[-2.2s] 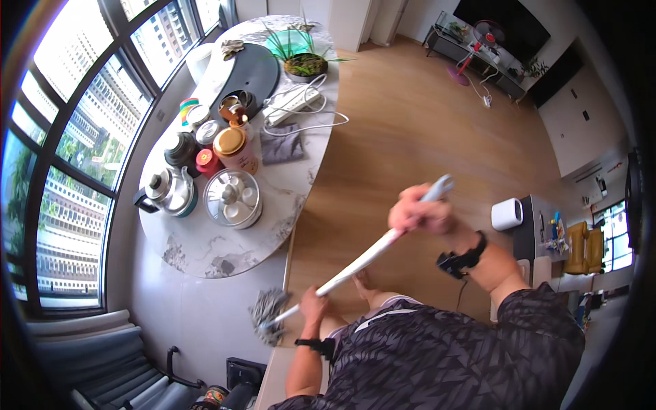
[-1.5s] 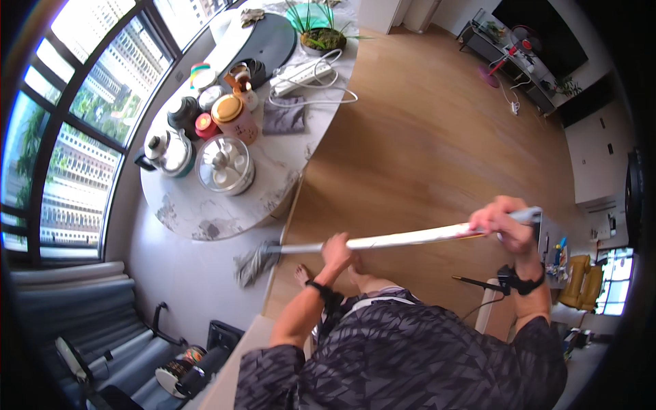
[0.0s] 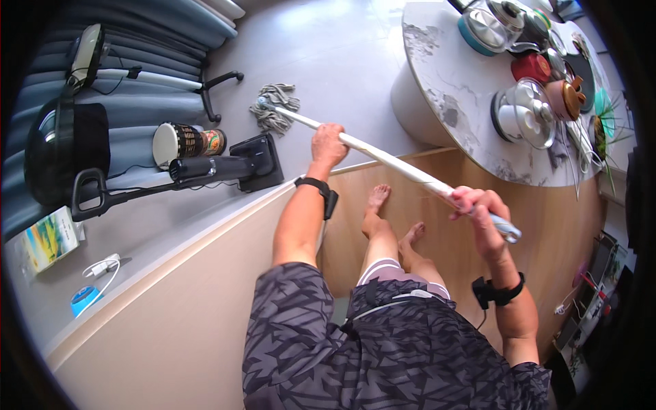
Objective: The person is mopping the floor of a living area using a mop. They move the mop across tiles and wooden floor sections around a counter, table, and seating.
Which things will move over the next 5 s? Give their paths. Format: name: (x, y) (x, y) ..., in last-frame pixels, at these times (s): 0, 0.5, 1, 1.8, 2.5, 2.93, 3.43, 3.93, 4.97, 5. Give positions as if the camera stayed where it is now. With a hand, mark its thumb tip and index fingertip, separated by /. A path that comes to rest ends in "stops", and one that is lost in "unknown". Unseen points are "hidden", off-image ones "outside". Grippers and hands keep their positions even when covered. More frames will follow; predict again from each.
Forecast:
string mop with white handle: (354, 142) (325, 168) (491, 267) (538, 303) (520, 288) (554, 272) (569, 223) (573, 272) (591, 247) (591, 249)
left hand: (343, 139)/(340, 135) (312, 164)/(304, 158) (465, 249)/(462, 244) (515, 287)/(520, 282) (485, 264)/(486, 259) (532, 249)/(533, 247) (543, 202)/(544, 201) (552, 260)/(555, 256) (573, 233)/(575, 232) (573, 234)/(575, 232)
right hand: (479, 209)/(473, 217) (414, 212)/(410, 213) (546, 347)/(539, 350) (556, 382)/(551, 383) (553, 337)/(550, 338) (560, 339)/(556, 339) (579, 294)/(578, 293) (582, 333)/(578, 334) (595, 309)/(590, 310) (595, 309)/(590, 310)

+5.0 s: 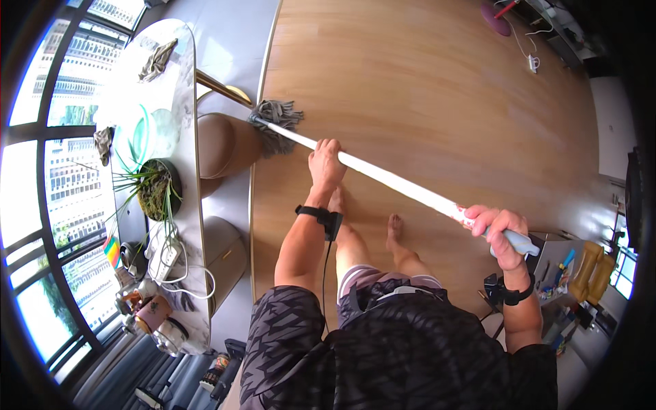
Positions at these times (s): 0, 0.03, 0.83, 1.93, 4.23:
string mop with white handle: (348, 160) (351, 162) (328, 178) (286, 162) (429, 52)
left hand: (344, 154)/(342, 151) (344, 157)/(342, 153) (321, 174)/(321, 172) (283, 165)/(282, 162) (398, 73)/(399, 70)
right hand: (502, 234)/(495, 236) (501, 240)/(495, 240) (442, 254)/(442, 253) (387, 228)/(385, 219) (564, 86)/(545, 73)

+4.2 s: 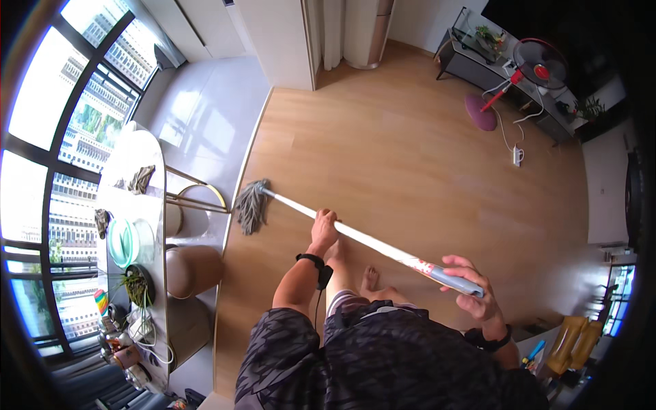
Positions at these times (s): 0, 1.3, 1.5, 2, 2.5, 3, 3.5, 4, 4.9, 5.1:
string mop with white handle: (343, 229) (310, 202) (354, 150) (433, 94) (329, 164) (319, 224) (450, 110) (441, 140) (403, 264) (457, 198)
left hand: (334, 224)/(335, 220) (306, 225)/(304, 223) (337, 179)/(335, 176) (426, 109)/(428, 105) (335, 182)/(333, 183) (316, 248)/(314, 251) (448, 126)/(447, 122) (442, 147)/(441, 144) (389, 267)/(389, 270) (443, 202)/(442, 200)
right hand: (463, 294)/(451, 270) (386, 129)/(393, 135) (452, 107)/(456, 117) (541, 95)/(540, 104) (418, 47)/(425, 58) (371, 138)/(376, 146) (561, 79)/(562, 87) (554, 67)/(557, 77) (478, 170)/(483, 179) (552, 115)/(554, 124)

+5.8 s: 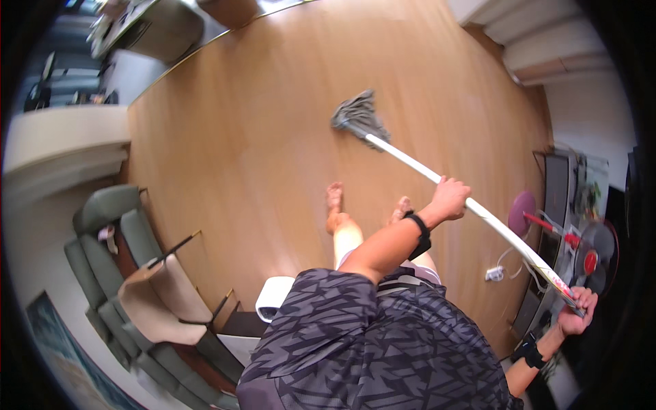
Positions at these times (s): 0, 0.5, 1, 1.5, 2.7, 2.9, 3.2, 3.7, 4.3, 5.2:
string mop with white handle: (461, 198) (258, 214) (402, 227) (500, 264) (455, 283) (474, 289) (461, 279) (505, 201) (521, 149) (488, 245)
left hand: (458, 204)/(458, 201) (262, 210)/(261, 210) (391, 215)/(391, 212) (493, 258)/(496, 255) (431, 258)/(434, 255) (457, 275)/(462, 273) (439, 302)/(445, 296) (424, 218)/(423, 214) (359, 196)/(356, 192) (415, 197)/(411, 198)
right hand: (591, 298)/(584, 304) (361, 199)/(359, 211) (538, 288)/(531, 296) (546, 384)/(542, 384) (516, 355)/(509, 358) (484, 384)/(483, 383) (428, 394)/(427, 395) (482, 300)/(477, 307) (501, 228)/(496, 233) (444, 325)/(443, 334)

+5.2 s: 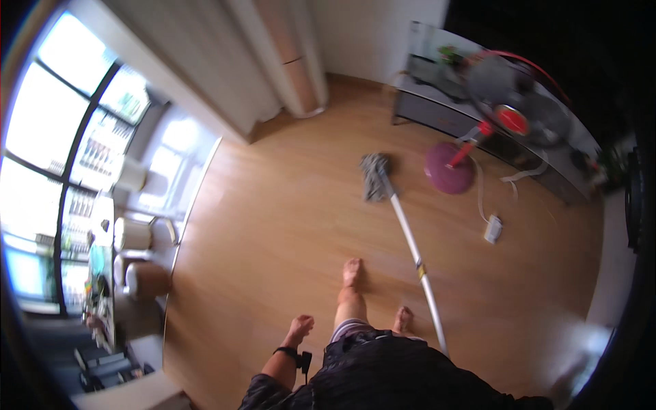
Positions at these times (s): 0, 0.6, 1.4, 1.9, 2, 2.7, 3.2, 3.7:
string mop with white handle: (420, 269) (378, 158) (414, 292) (378, 156) (386, 171) (420, 311) (415, 186) (482, 326)
left hand: (312, 320)/(314, 321) (290, 329)/(291, 330) (315, 321)/(315, 320) (278, 310)/(278, 309) (283, 306)/(282, 305) (322, 306)/(321, 304) (346, 249)/(344, 231) (462, 322)/(464, 321)
right hand: (444, 365)/(451, 370) (412, 242)/(417, 244) (448, 379)/(447, 382) (401, 243)/(406, 249) (413, 265)/(417, 269) outside (413, 294)/(416, 293) outside

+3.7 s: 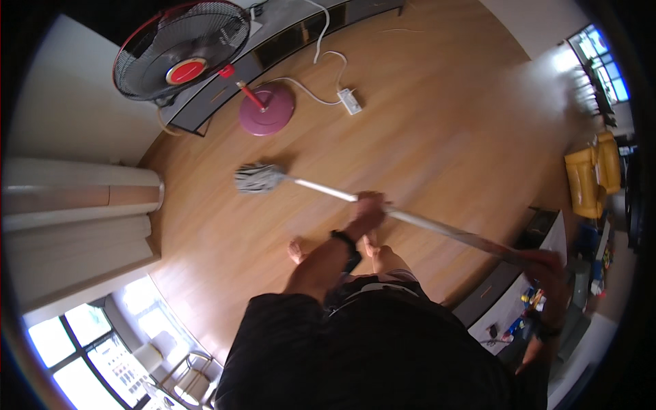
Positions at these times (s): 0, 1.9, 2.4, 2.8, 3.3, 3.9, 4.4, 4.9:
string mop with white handle: (384, 209) (466, 154) (446, 187) (309, 309) (444, 189) (478, 175) (371, 329) (424, 234)
left hand: (383, 211)/(384, 207) (451, 163)/(449, 162) (446, 187)/(444, 182) (303, 294)/(302, 297) (438, 186)/(436, 181) (481, 171)/(478, 165) (362, 314)/(360, 313) (419, 215)/(416, 212)
right hand: (536, 268)/(530, 258) (597, 173)/(593, 172) (614, 148)/(610, 143) (377, 287)/(381, 291) (568, 109)/(564, 107) (608, 86)/(606, 93) (429, 280)/(433, 283) (532, 106)/(534, 111)

